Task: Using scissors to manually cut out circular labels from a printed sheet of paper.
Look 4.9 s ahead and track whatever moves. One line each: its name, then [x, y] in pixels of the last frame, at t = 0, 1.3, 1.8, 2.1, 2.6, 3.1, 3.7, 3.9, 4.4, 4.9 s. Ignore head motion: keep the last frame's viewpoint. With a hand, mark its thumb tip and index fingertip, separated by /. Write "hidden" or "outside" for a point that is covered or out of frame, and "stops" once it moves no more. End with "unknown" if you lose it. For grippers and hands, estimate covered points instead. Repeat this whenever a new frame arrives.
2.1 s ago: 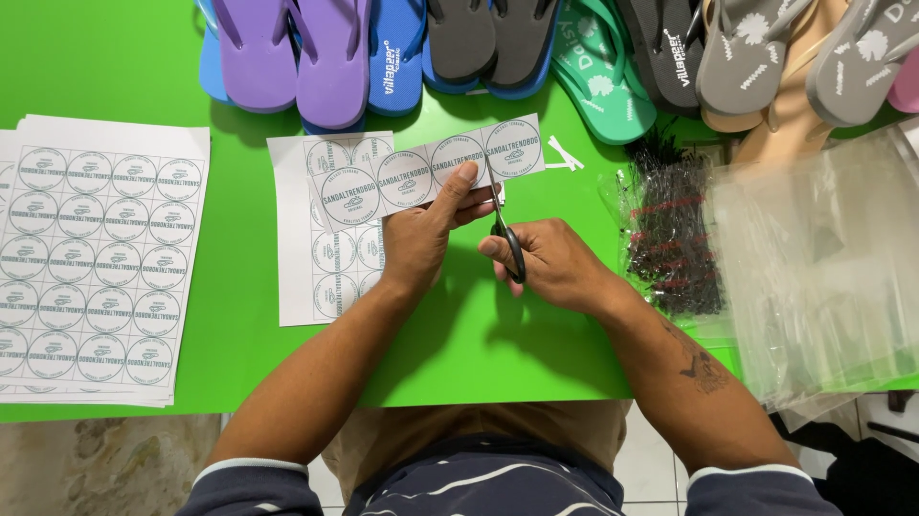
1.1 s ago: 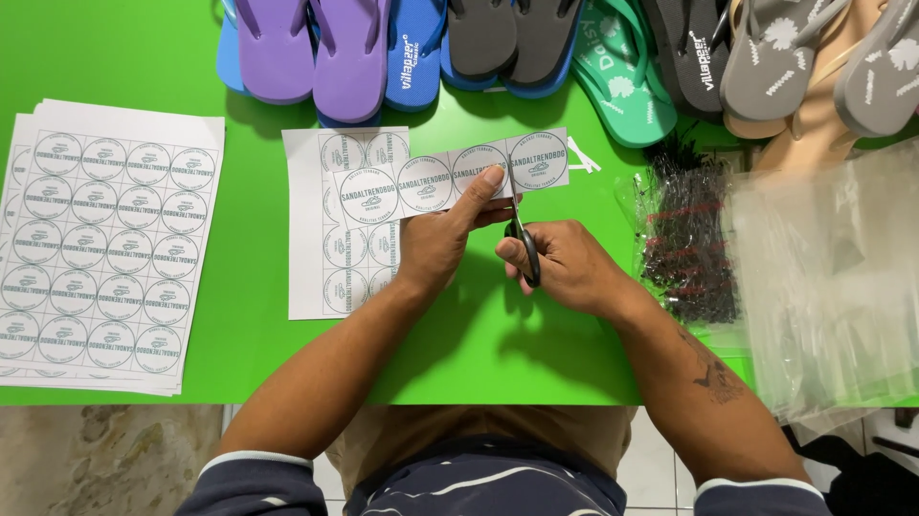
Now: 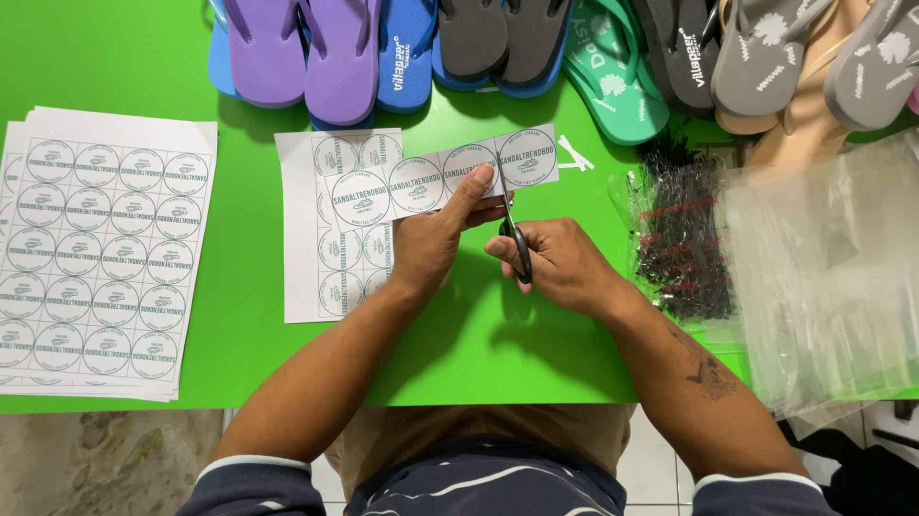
black-handled scissors: [511, 232] [513, 231] [513, 226] [514, 226] [514, 227] [514, 228] [513, 227] [503, 238] [612, 169] [565, 179]
paper strip of printed circular labels: [442, 176] [447, 185] [448, 184] [446, 185] [449, 190] [450, 191] [448, 191] [408, 174] [406, 151] [409, 151]
square paper label with round logo: hidden hidden hidden hidden hidden hidden hidden [508, 162] [499, 177] [496, 179]
left hand: [492, 179]/[494, 183] [492, 194]/[486, 183] [493, 193]/[483, 180] [495, 188]/[487, 175] [500, 178]/[490, 162] [498, 177]/[490, 158] [509, 190]/[490, 165] [490, 169]/[467, 149] [489, 173]/[475, 201] [483, 180]/[475, 190]
right hand: [488, 238]/[508, 278] [489, 236]/[505, 273] [489, 235]/[509, 274] [488, 237]/[508, 274] [489, 237]/[509, 275] [489, 236]/[510, 274] [487, 235]/[512, 275] [478, 257]/[510, 288] [568, 165]/[550, 177] [524, 183]/[516, 181]

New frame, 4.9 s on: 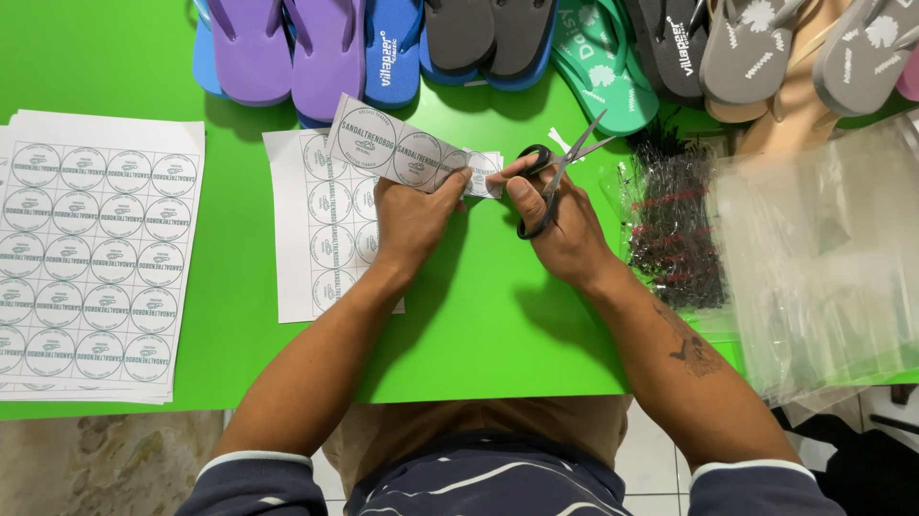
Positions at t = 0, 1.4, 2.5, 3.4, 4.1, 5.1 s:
black-handled scissors: [554, 172] [558, 173] [497, 227] stops
paper strip of printed circular labels: [398, 148] [420, 132] [450, 154] stops
left hand: [473, 175]/[466, 185] [434, 139]/[429, 146] [465, 166]/[462, 165] stops
right hand: [513, 177]/[506, 176] [513, 184]/[507, 195] [482, 235]/[495, 275] stops

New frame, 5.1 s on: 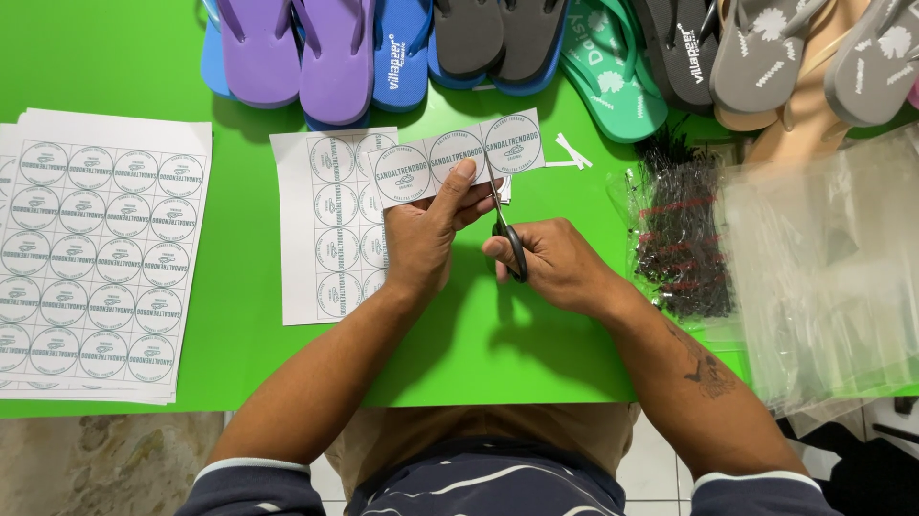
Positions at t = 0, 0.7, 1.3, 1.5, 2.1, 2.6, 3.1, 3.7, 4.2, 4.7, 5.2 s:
paper strip of printed circular labels: [458, 158] [464, 169] [462, 168] [461, 168] [459, 170] [467, 178] [467, 178] [467, 178] [463, 178] [470, 183] [469, 182]
left hand: [476, 168]/[470, 167] [489, 168]/[482, 168] [489, 166]/[486, 173] [489, 165]/[483, 170] [483, 168]/[481, 169] [491, 190]/[479, 184] [492, 178]/[483, 176] [494, 180]/[483, 179] [486, 184]/[472, 176] [489, 197]/[470, 178] [489, 199]/[470, 180]

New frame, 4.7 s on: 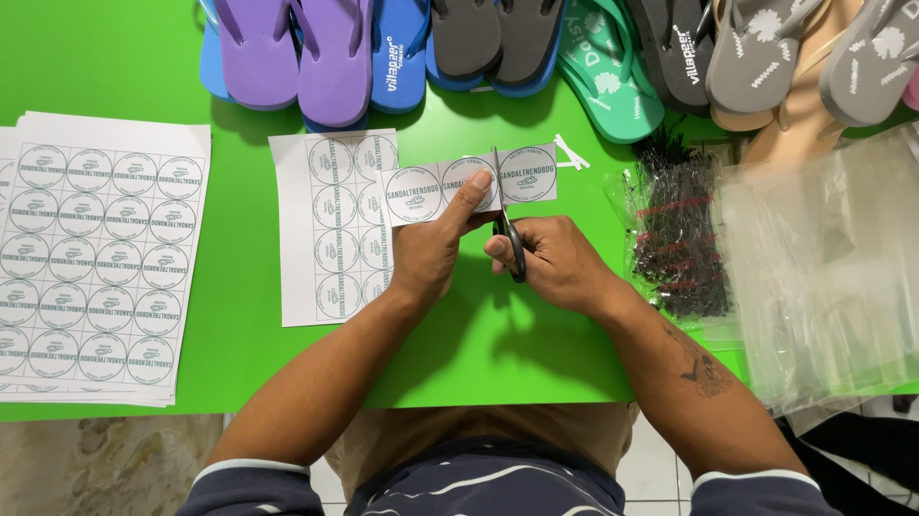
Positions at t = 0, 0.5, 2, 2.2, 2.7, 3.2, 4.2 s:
black-handled scissors: [507, 225] [506, 224] [557, 188] [620, 167] [566, 174] [575, 176] [504, 241]
paper strip of printed circular labels: [468, 185] [467, 183] [392, 160] [430, 168] [439, 169] [441, 167] [428, 127]
square paper label with round logo: hidden hidden [469, 150] [494, 177] [495, 181] [499, 193] [499, 193]
left hand: [487, 198]/[468, 179] [486, 200]/[468, 181] [449, 146]/[431, 158] [477, 168]/[460, 177] [477, 169]/[460, 180] [479, 153]/[470, 206] [416, 129]/[414, 141]
right hand: [485, 235]/[498, 267] [484, 233]/[497, 270] [521, 189]/[510, 228] [594, 155]/[564, 163] [524, 177]/[517, 176] [523, 177]/[523, 171] [489, 244]/[500, 292]

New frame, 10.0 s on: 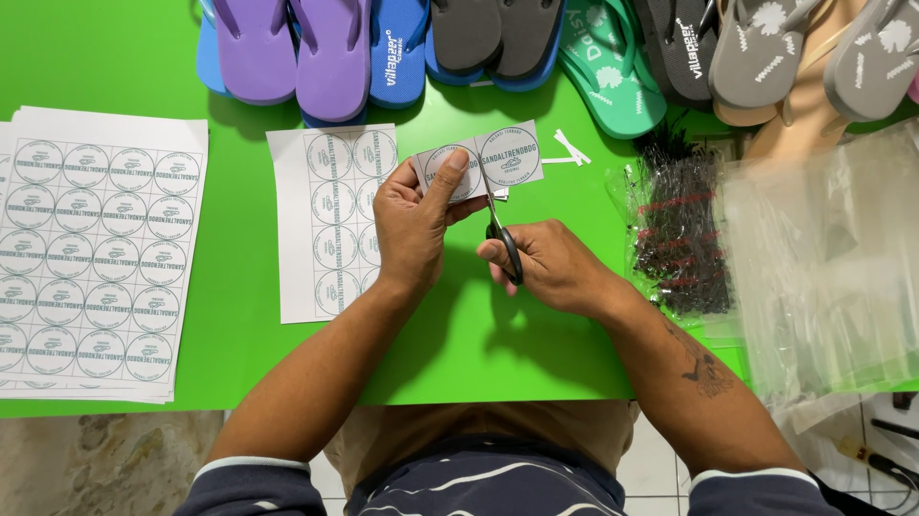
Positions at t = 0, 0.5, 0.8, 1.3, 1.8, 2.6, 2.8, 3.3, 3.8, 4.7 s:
paper strip of printed circular labels: [477, 163] [481, 169] [487, 172] [486, 174] [486, 173] [485, 171] [485, 171] [491, 180] stops
left hand: [464, 152]/[457, 163] [469, 154]/[460, 170] [473, 160]/[466, 176] [474, 159]/[465, 174] [473, 159]/[463, 175] [473, 160]/[463, 173] [471, 160]/[462, 173] [483, 167]/[471, 182] stops

